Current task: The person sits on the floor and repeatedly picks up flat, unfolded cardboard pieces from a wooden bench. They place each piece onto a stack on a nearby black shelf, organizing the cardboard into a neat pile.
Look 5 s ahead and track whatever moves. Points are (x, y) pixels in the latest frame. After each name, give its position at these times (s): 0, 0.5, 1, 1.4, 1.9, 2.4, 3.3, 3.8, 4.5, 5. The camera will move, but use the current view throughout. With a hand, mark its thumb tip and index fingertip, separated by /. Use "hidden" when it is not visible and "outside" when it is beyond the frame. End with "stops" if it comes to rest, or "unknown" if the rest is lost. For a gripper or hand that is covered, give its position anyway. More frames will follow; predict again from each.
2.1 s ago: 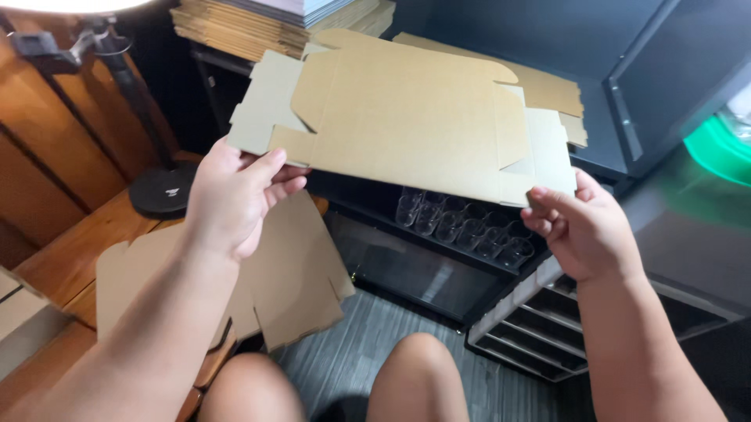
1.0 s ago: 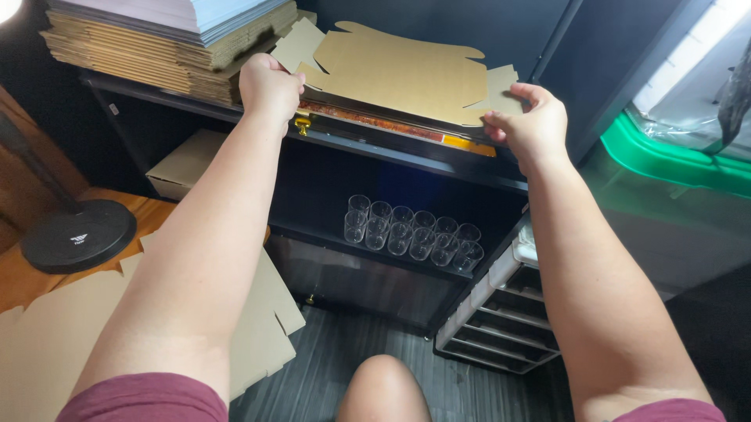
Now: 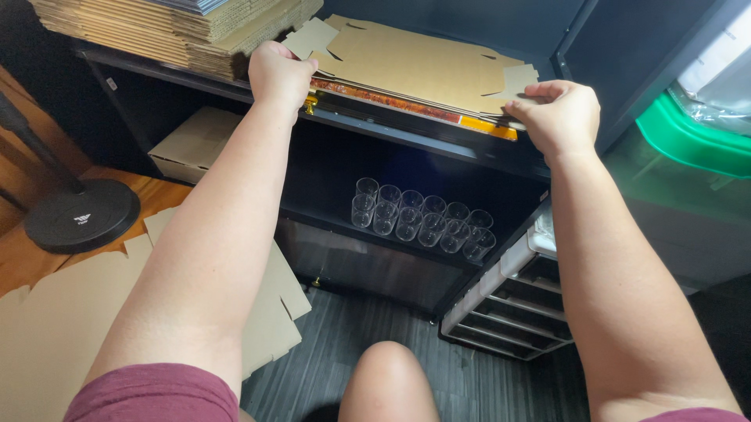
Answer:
flat brown die-cut cardboard box blank: (411, 66) (411, 65) (391, 102) stops
left hand: (313, 61)/(300, 64) (304, 59)/(260, 50) (244, 220)/(218, 206) (125, 350)/(103, 349) (120, 379)/(99, 372) (123, 379)/(102, 370) (125, 380)/(105, 370) (124, 380)/(104, 370) (50, 415)/outside (23, 412)/outside
right hand: (506, 103)/(524, 96) (517, 95)/(541, 92) (407, 171)/(415, 160) (318, 279)/(321, 271) (311, 312)/(313, 294) (310, 315)/(309, 295) (302, 316)/(309, 291) (300, 305)/(306, 284) (282, 293)/(293, 268) (295, 280)/(297, 258)

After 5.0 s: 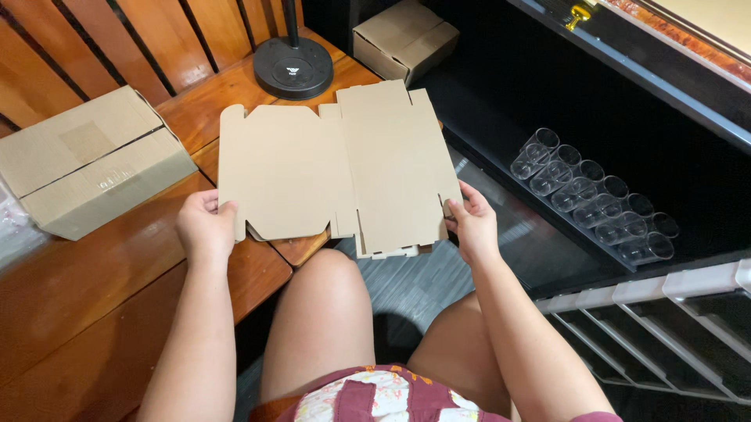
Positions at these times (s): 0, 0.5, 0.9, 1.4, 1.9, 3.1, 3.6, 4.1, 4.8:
flat brown die-cut cardboard box blank: (338, 170) (355, 169) (378, 166) (373, 161) (350, 155) (364, 161) (376, 165) (384, 166) (432, 110)
left hand: (231, 206)/(218, 198) (245, 197)/(231, 199) (273, 197)/(255, 183) (270, 197)/(257, 180) (264, 188)/(265, 178) (352, 184)/(332, 188) (331, 173)/(298, 157) (318, 183)/(315, 153) (309, 175)/(297, 122)
right hand: (449, 199)/(456, 181) (466, 199)/(475, 181) (484, 195)/(495, 179) (443, 172)/(460, 148) (375, 188)/(376, 165) (364, 234)/(374, 208) (400, 228)/(410, 211) (420, 228)/(431, 207) (503, 208)/(522, 164)

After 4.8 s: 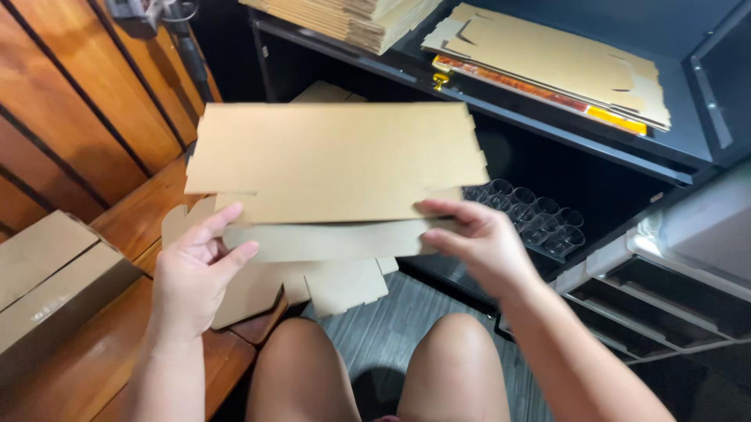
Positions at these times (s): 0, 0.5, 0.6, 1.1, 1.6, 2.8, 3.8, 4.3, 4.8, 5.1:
flat brown die-cut cardboard box blank: (338, 173) (524, 68) (554, 52) (591, 8) (578, 12) (561, 50) (568, 51) (565, 74) stops
left hand: (248, 249)/(229, 206) (415, 126)/(404, 69) (439, 108)/(429, 52) (472, 40)/outside (467, 42)/(472, 2) (470, 57)/(458, 32) (449, 59)/(469, 64) (432, 109)/(428, 99) (239, 277)/(223, 268) (185, 322)/(166, 316)
right hand: (419, 237)/(424, 198) (605, 156)/(608, 123) (627, 142)/(630, 110) (636, 89)/(642, 59) (614, 80)/(620, 55) (609, 103)/(641, 66) (610, 105)/(636, 78) (624, 88)/(641, 73) (413, 247)/(414, 239) (400, 267)/(400, 260)

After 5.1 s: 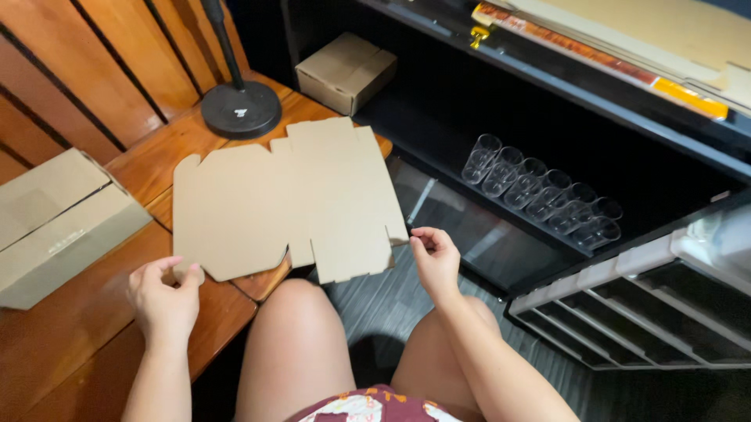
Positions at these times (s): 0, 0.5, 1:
left hand: (195, 269)/(177, 261) (208, 281)/(170, 264) (204, 279)/(167, 265)
right hand: (413, 239)/(414, 232) (402, 250)/(410, 231) (407, 249)/(410, 231)

